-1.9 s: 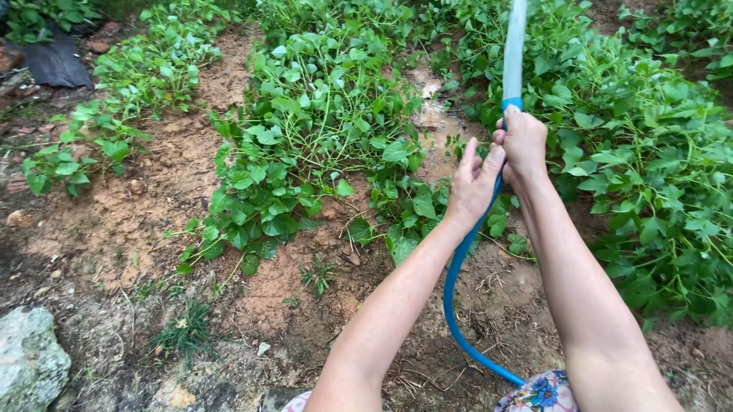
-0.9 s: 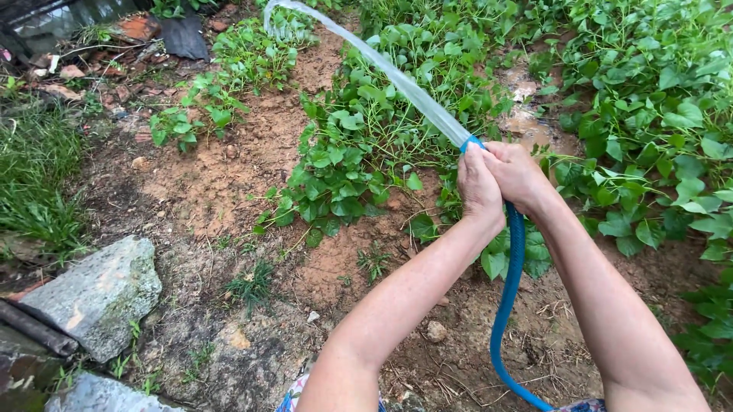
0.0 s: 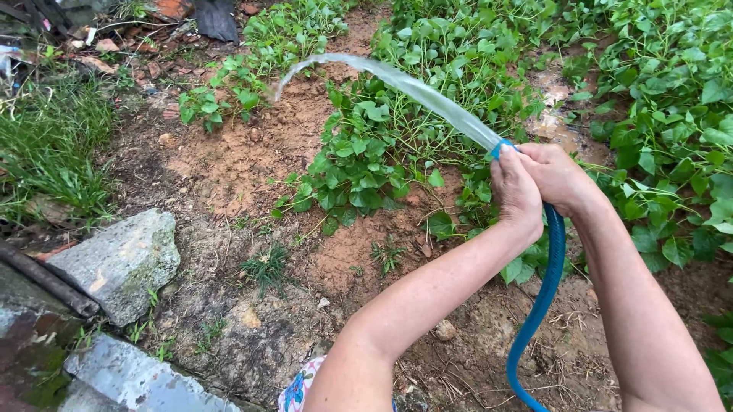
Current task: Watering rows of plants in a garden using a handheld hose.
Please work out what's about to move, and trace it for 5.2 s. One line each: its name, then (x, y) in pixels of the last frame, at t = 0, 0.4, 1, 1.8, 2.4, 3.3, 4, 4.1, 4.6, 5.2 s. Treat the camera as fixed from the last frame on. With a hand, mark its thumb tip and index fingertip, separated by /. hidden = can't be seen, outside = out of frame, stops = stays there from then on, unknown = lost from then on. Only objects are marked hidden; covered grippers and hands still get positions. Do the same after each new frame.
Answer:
blue garden hose: (555, 261) (553, 258) (566, 259) (523, 263) stops
left hand: (503, 148)/(520, 151) (502, 147)/(519, 150) (509, 155)/(514, 156) (526, 130)/(536, 132) (535, 128)/(545, 129) (534, 129)/(547, 136) stops
right hand: (504, 154)/(499, 173) (505, 153)/(500, 171) (507, 165)/(503, 179) (527, 139)/(522, 156) (538, 132)/(530, 152) stops

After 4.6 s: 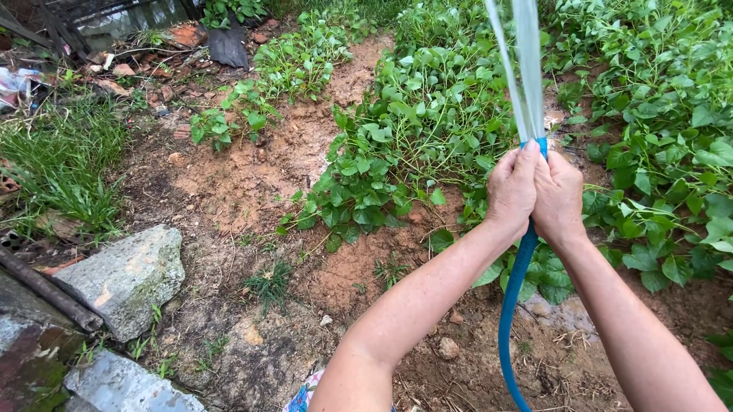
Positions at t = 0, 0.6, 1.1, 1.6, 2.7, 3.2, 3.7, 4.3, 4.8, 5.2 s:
blue garden hose: (519, 269) (516, 269) (513, 269) (513, 269) (497, 283) (512, 298) (502, 281) (502, 275) stops
left hand: (528, 144)/(542, 150) (527, 145)/(540, 151) (521, 146)/(535, 151) (513, 151)/(527, 158) (491, 188)/(505, 201) (486, 206)/(504, 227) (498, 187)/(509, 204) (524, 160)/(532, 164) stops
right hand: (532, 152)/(527, 168) (531, 152)/(525, 168) (524, 153)/(517, 167) (518, 159)/(513, 175) (491, 191)/(487, 209) (483, 220)/(489, 234) (498, 193)/(497, 214) (529, 163)/(527, 177) stops

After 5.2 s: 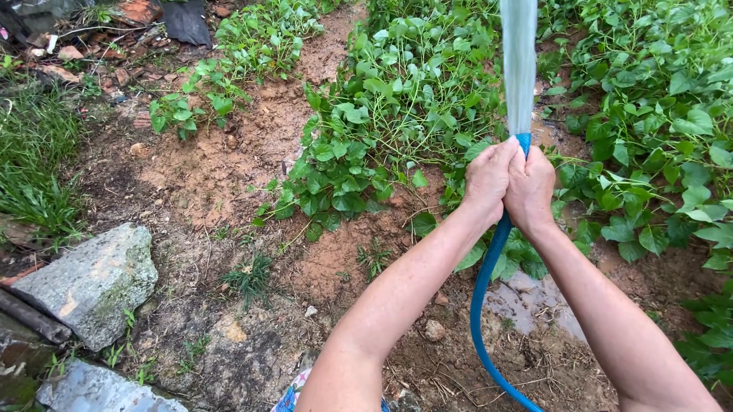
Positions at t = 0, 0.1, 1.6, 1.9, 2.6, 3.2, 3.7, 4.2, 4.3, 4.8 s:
blue garden hose: (490, 261) (490, 261) (528, 259) (465, 278) (450, 276) (422, 301) (499, 300) (520, 303) (518, 302) (524, 292)
left hand: (510, 141)/(517, 146) (512, 140)/(519, 146) (475, 149)/(476, 157) (412, 177)/(415, 182) (384, 181)/(392, 181) (394, 186)/(404, 194) (549, 205)/(554, 213) (592, 203)/(596, 215) (596, 202)/(599, 214) (616, 191)/(615, 207)
right hand: (514, 144)/(512, 160) (515, 145)/(513, 161) (477, 161)/(470, 175) (405, 193)/(405, 202) (385, 191)/(388, 204) (391, 200)/(396, 203) (556, 213)/(540, 216) (590, 211)/(571, 217) (594, 210)/(573, 215) (612, 199)/(591, 200)

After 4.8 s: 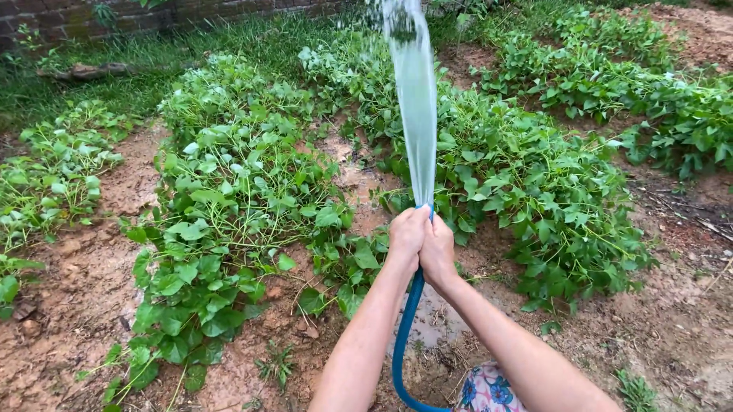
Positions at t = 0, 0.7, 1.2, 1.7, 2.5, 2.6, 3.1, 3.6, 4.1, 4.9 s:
blue garden hose: (409, 315) (408, 279) (428, 245) (438, 241) (433, 243) (432, 245) (438, 242) (437, 242) (432, 243) (430, 246)
left hand: (424, 207)/(429, 218) (414, 170)/(418, 180) (434, 148)/(436, 158) (443, 141)/(446, 150) (429, 143)/(431, 153) (430, 144)/(428, 155) (436, 145)/(433, 156) (433, 147)/(432, 157) (427, 147)/(429, 159) (423, 149)/(423, 162)
right hand: (424, 214)/(413, 220) (413, 176)/(406, 192) (435, 152)/(427, 163) (442, 146)/(434, 158) (434, 147)/(424, 156) (431, 149)/(423, 157) (435, 152)/(428, 161) (431, 154)/(424, 160) (426, 152)/(419, 162) (421, 156)/(416, 165)

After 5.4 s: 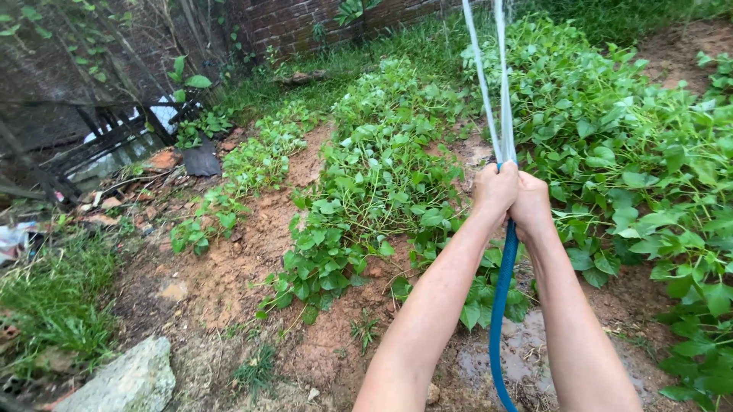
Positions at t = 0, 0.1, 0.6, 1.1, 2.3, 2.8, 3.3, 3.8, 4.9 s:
blue garden hose: (505, 272) (505, 273) (500, 271) (493, 274) (451, 285) (468, 256) (468, 275) (462, 300) (441, 304)
left hand: (509, 162)/(505, 175) (508, 164)/(505, 177) (499, 164)/(499, 176) (481, 166)/(482, 178) (437, 181)/(444, 188) (437, 291)/(445, 302) (437, 265)/(444, 272) (426, 217)/(436, 228) (414, 200)/(431, 201)
right hand: (505, 172)/(497, 182) (503, 172)/(494, 182) (494, 173)/(488, 186) (475, 180)/(474, 190) (439, 187)/(440, 199) (462, 169)/(462, 185) (465, 166)/(465, 181) (450, 207)/(450, 222) (423, 201)/(426, 213)

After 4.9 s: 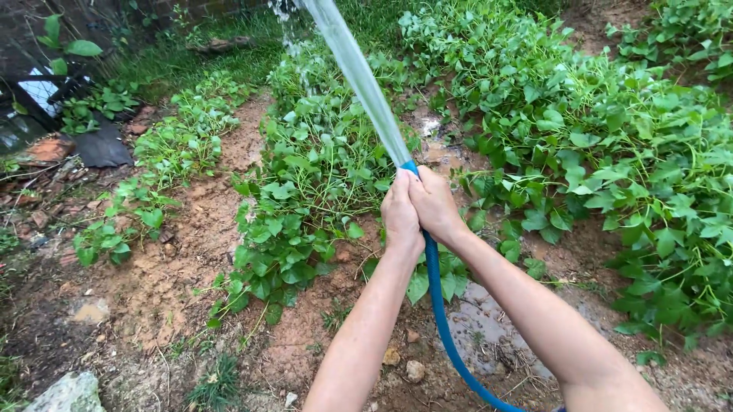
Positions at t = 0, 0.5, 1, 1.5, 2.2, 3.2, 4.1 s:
blue garden hose: (434, 280) (437, 272) (437, 275) (437, 278) (456, 367) (643, 375) outside
left hand: (397, 174)/(414, 174) (412, 147)/(430, 151) (413, 152)/(429, 155) (409, 158)/(426, 163) (436, 255)/(453, 259) (598, 325)/(606, 317) outside
right hand: (408, 174)/(410, 187) (423, 148)/(423, 163) (423, 154)/(425, 167) (419, 159)/(418, 171) (449, 259)/(453, 271) (634, 312)/(622, 330) outside

